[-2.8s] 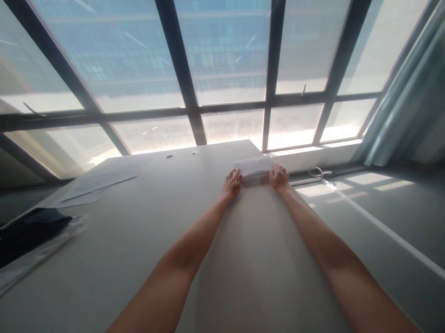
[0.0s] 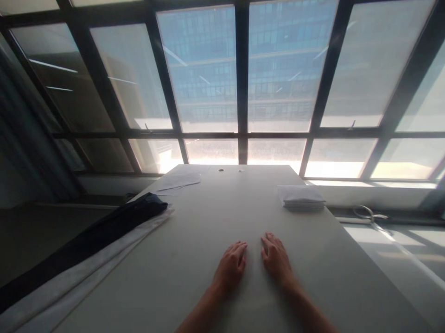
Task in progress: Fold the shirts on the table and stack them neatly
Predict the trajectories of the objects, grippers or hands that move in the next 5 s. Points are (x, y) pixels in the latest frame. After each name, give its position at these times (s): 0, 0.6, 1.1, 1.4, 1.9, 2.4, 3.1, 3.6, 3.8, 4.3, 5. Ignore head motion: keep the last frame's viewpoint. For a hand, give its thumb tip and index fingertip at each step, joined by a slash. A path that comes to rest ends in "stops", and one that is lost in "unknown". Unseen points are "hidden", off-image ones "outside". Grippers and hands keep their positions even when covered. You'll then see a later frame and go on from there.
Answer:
navy short-sleeved button shirt: (104, 233) (104, 233) (104, 233) (104, 233) (104, 233) (104, 233) (104, 233) (104, 233) (104, 233) (79, 239) (56, 240)
left hand: (243, 259)/(249, 245) (242, 265)/(251, 252) (241, 258)/(247, 249) (240, 257)/(246, 252) (240, 255)/(247, 252) (241, 251)/(248, 250) (171, 246)/(177, 239) (142, 225)/(137, 218) (148, 221)/(141, 213) (157, 215)/(144, 209) (144, 192)/(142, 189)
right hand: (264, 249)/(260, 237) (263, 254)/(257, 241) (262, 251)/(258, 240) (263, 253)/(258, 240) (263, 253)/(257, 240) (263, 253)/(258, 241) (264, 259)/(261, 247) (267, 263)/(262, 251) stops

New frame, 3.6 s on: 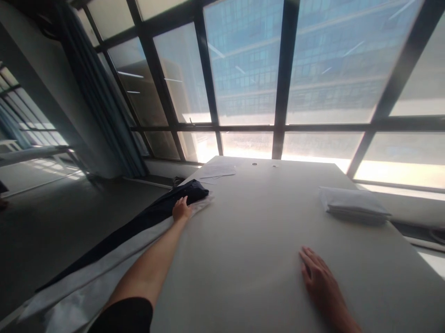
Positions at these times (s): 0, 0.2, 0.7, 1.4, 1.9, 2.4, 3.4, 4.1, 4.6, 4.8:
navy short-sleeved button shirt: (147, 218) (147, 218) (155, 211) (151, 211) (236, 236) (241, 246) (267, 248) (258, 258) (255, 259) (260, 261)
left hand: (191, 204)/(187, 198) (195, 202)/(189, 194) (201, 198)/(191, 191) (194, 178)/(192, 175) (277, 286)/(288, 260) (233, 257)/(228, 240) (264, 207)/(264, 200) (263, 219)/(261, 210) stops
right hand: (305, 265)/(298, 251) (306, 266)/(299, 252) (306, 265)/(299, 251) (304, 265)/(300, 251) (318, 260)/(312, 247) (297, 246)/(287, 237) (292, 286)/(285, 287) (274, 291)/(268, 265) (266, 244)/(276, 231) (297, 245)/(304, 234)

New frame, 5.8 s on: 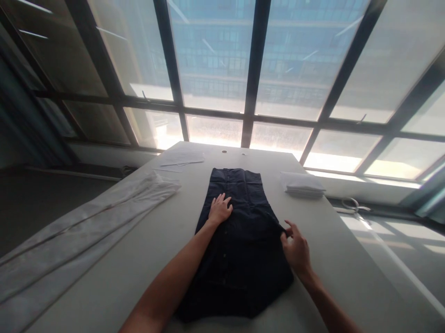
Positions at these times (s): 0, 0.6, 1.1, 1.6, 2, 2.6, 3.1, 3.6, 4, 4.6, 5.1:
navy short-sleeved button shirt: (236, 240) (238, 239) (238, 239) (236, 239) (234, 238) (248, 237) (246, 238) (248, 237) (249, 238) (245, 236) (241, 236)
left hand: (231, 205)/(231, 198) (230, 205)/(230, 197) (230, 205)/(230, 197) (230, 205)/(230, 197) (232, 207)/(230, 198) (243, 206)/(241, 198) (236, 203)/(236, 196) (241, 233)/(237, 217) (238, 228)/(235, 217) (207, 214)/(205, 200) (198, 218)/(200, 207)
right hand: (286, 233)/(286, 221) (281, 221)/(282, 214) (293, 223)/(294, 215) (266, 222)/(266, 213) (256, 226)/(260, 215) (271, 228)/(273, 216) unknown

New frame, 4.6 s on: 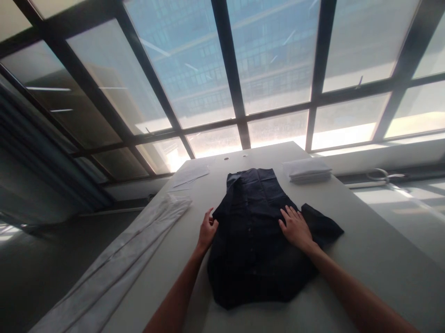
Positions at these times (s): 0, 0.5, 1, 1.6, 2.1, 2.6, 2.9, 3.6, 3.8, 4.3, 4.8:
navy short-sleeved button shirt: (257, 233) (253, 233) (251, 234) (250, 235) (250, 241) (252, 237) stops
left hand: (217, 220)/(213, 208) (209, 225)/(210, 215) (198, 231)/(201, 217) (238, 263)/(246, 245) (251, 313)/(259, 266) (256, 244)/(259, 228) (256, 244)/(259, 227) unknown
right hand: (281, 220)/(282, 209) (281, 220)/(282, 209) (281, 221)/(282, 210) (262, 263)/(253, 240) (269, 302)/(258, 258) (257, 240)/(254, 225) (258, 240)/(255, 224) unknown

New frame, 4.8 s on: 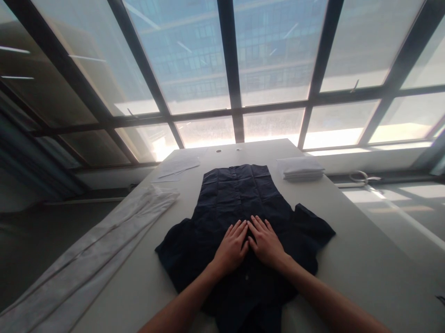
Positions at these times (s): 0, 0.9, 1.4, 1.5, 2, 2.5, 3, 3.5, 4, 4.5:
left hand: (247, 242)/(251, 224) (247, 242)/(251, 226) (247, 242)/(251, 225) (247, 242)/(251, 226) (247, 242)/(251, 226) (243, 239)/(247, 223) (247, 240)/(249, 224) (221, 223)/(217, 212) (238, 235)/(236, 219) (243, 237)/(243, 221)
right hand: (249, 237)/(247, 221) (257, 226)/(256, 211) (252, 233)/(251, 217) (259, 225)/(258, 211) (265, 219)/(265, 207) (249, 240)/(245, 222) (250, 239)/(246, 223) (256, 230)/(256, 215) (256, 230)/(257, 215) (266, 229)/(265, 213)

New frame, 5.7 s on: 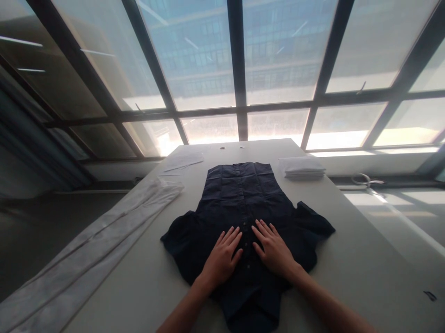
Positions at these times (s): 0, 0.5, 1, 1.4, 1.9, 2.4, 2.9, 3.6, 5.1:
left hand: (241, 249)/(244, 233) (231, 253)/(237, 239) (239, 260)/(246, 242) (237, 261)/(245, 245) (241, 260)/(247, 241) (241, 260)/(246, 242) (214, 258)/(213, 240) (205, 242)/(202, 228) (236, 230)/(234, 214)
right hand: (254, 244)/(251, 226) (258, 242)/(253, 227) (257, 244)/(252, 229) (256, 244)/(251, 229) (246, 252)/(239, 234) (242, 249)/(241, 231) (269, 237)/(270, 221) (279, 235)/(279, 220) (274, 231)/(277, 217)

